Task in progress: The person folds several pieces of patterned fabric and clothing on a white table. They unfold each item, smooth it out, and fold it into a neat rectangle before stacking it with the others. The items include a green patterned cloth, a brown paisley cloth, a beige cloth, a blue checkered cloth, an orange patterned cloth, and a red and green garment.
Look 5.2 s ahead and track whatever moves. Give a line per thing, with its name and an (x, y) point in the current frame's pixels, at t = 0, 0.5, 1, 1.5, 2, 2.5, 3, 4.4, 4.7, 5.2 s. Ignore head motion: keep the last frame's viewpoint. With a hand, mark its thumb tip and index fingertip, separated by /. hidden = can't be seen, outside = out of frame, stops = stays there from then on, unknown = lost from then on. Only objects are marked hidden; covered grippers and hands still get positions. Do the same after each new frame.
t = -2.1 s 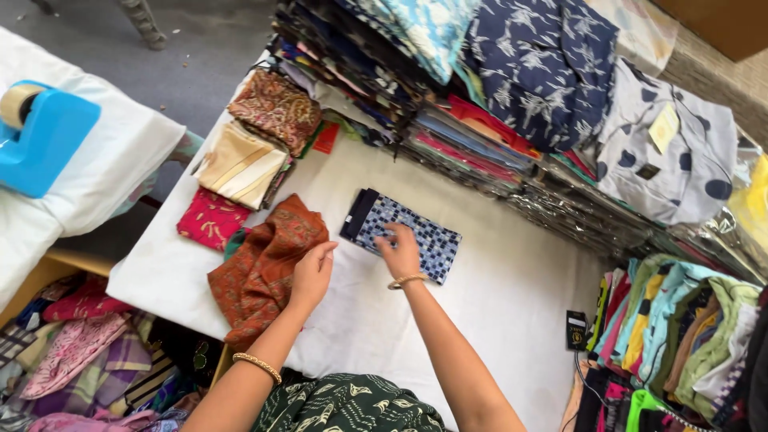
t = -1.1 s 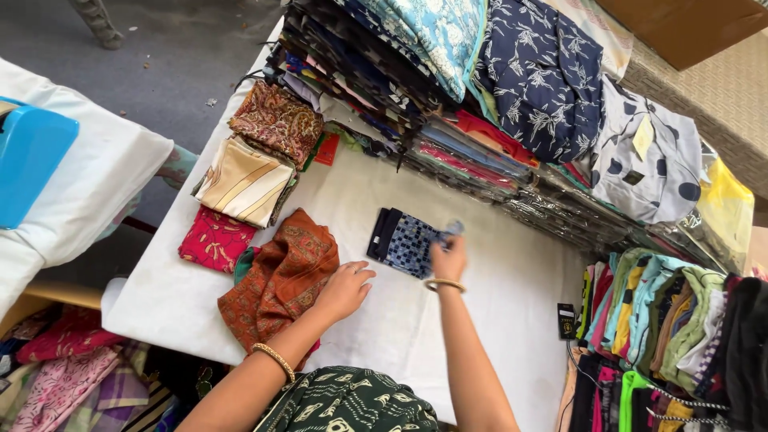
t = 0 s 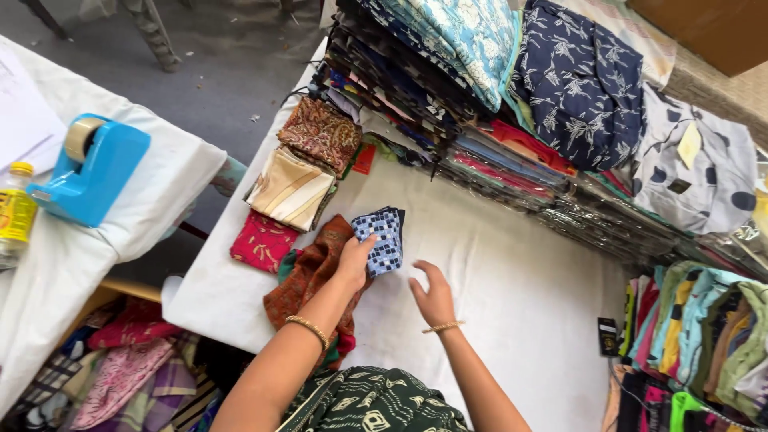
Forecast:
blue checkered cloth: (379, 240) (290, 191) (288, 196) stops
orange patterned cloth: (310, 278) (310, 278) (310, 278) (310, 278) (310, 278) (349, 310) (398, 369) (577, 369) (629, 386) (610, 351)
left hand: (374, 236)/(380, 233) (271, 197)/(280, 188) (276, 210)/(272, 199) (286, 223)/(280, 210) (290, 229)/(258, 220) (357, 265)/(344, 252) (445, 311)/(456, 304) (453, 344)/(464, 295) (475, 303)/(479, 297) (465, 286)/(472, 267)
right hand: (410, 282)/(415, 264) (400, 319)/(411, 282) (402, 320)/(413, 283) (402, 319)/(414, 283) (402, 319)/(414, 283) (401, 320)/(413, 283) (436, 313)/(433, 303) (511, 330)/(507, 326) (586, 305)/(587, 287) (586, 299)/(584, 293)

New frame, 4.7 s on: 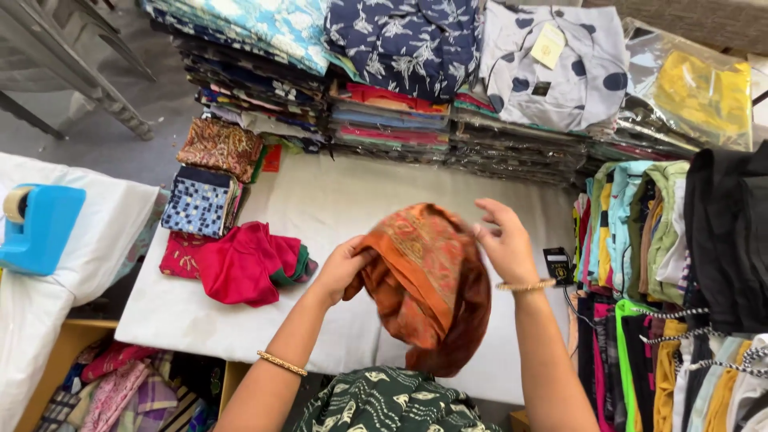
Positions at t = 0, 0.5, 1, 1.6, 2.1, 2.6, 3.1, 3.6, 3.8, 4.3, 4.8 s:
orange patterned cloth: (424, 282) (422, 258) (405, 254) (394, 251) (400, 258) (398, 255) (382, 243) (390, 245) (399, 248) (391, 246) (387, 246)
left hand: (378, 254)/(387, 250) (358, 240)/(364, 221) (361, 213)/(368, 209) (308, 203)/(299, 186) (395, 230)/(403, 225) (405, 262)/(421, 241) (421, 292)/(432, 247) (423, 245)/(435, 246) (402, 227)/(413, 226) (445, 275)/(446, 253) (449, 281)/(442, 246)
right hand: (475, 229)/(475, 211) (503, 227)/(499, 221) (428, 242)/(432, 209) (494, 240)/(483, 220) (482, 247)/(476, 241) (461, 264)/(455, 246) (454, 270)/(458, 273) (457, 262)/(459, 258) (471, 262)/(479, 266) (481, 248)/(483, 248) (469, 250)/(473, 247)

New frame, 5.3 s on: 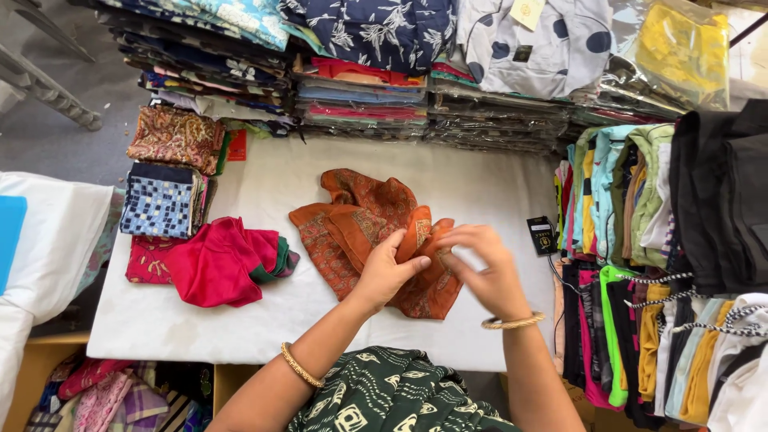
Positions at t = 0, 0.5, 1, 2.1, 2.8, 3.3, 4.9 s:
orange patterned cloth: (374, 240) (372, 240) (371, 242) (407, 259) (291, 244) (290, 257) (309, 266)
left hand: (428, 258)/(426, 235) (406, 234)/(412, 237) (426, 247)/(434, 240) (360, 231)/(361, 207) outside outside unknown
right hand: (459, 250)/(457, 234) (438, 271)/(438, 259) (448, 254)/(449, 246) (499, 251)/(499, 243) (465, 289)/(458, 277) (578, 236)/(577, 226) (504, 286)/(504, 282)

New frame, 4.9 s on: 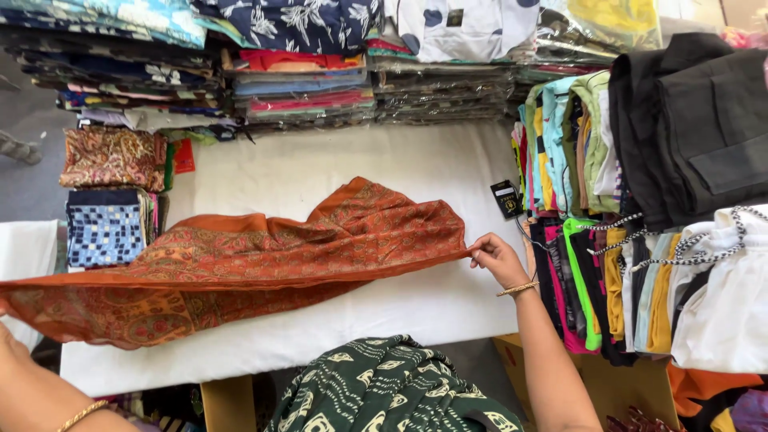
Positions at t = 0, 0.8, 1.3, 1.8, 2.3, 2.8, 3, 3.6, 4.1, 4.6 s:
orange patterned cloth: (276, 266) (334, 269) (274, 262) (284, 268) (398, 221) (409, 212) (400, 183) (346, 128) (358, 199) (358, 242)

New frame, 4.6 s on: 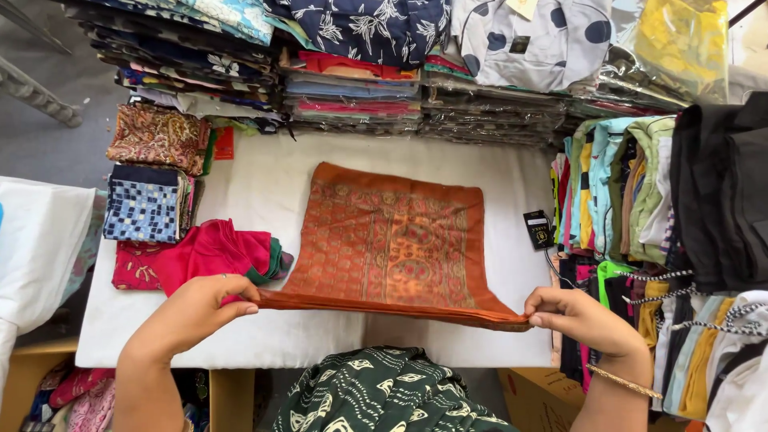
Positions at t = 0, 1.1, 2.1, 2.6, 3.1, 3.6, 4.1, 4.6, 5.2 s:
orange patterned cloth: (394, 250) (393, 244) (388, 222) (395, 217) (400, 196) (395, 194) (401, 199) (405, 206) (401, 213)
left hand: (256, 309)/(259, 296) (322, 189)/(320, 172) (294, 255)/(279, 241) (307, 246)/(299, 240) (319, 170)/(317, 162) (370, 197)/(365, 173) (324, 175)/(322, 162) (309, 213)/(321, 210) (315, 241)/(329, 224)
right hand: (532, 318)/(529, 316) (473, 209)/(481, 204) (482, 267)/(495, 259) (479, 268)/(487, 262) (488, 188)/(492, 180) (432, 201)/(441, 177) (474, 194)/(480, 184) (494, 229)/(491, 219) (484, 223)/(479, 215)

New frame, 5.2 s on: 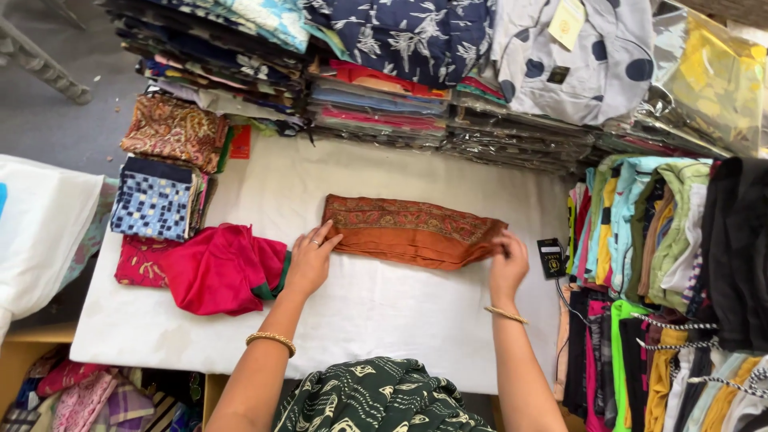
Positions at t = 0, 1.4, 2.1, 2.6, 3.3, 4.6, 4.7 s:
orange patterned cloth: (413, 232) (382, 224) (354, 213) (357, 215) (319, 233) (180, 122) (190, 122)
red and green garment: (223, 270) (223, 270) (223, 270) (223, 270) (223, 270) (353, 237) (382, 240)
left hand: (323, 253)/(338, 237) (361, 243)/(361, 213) (324, 244)/(317, 217) (332, 237)/(319, 215) (301, 256)/(310, 235) (158, 124)/(153, 114) (169, 121)/(161, 112)
right hand: (498, 251)/(493, 242) (412, 225)/(423, 222) (373, 205)/(376, 201) (355, 220)/(357, 205) (316, 249)/(323, 227) (403, 248)/(399, 239) (427, 258)/(427, 248)

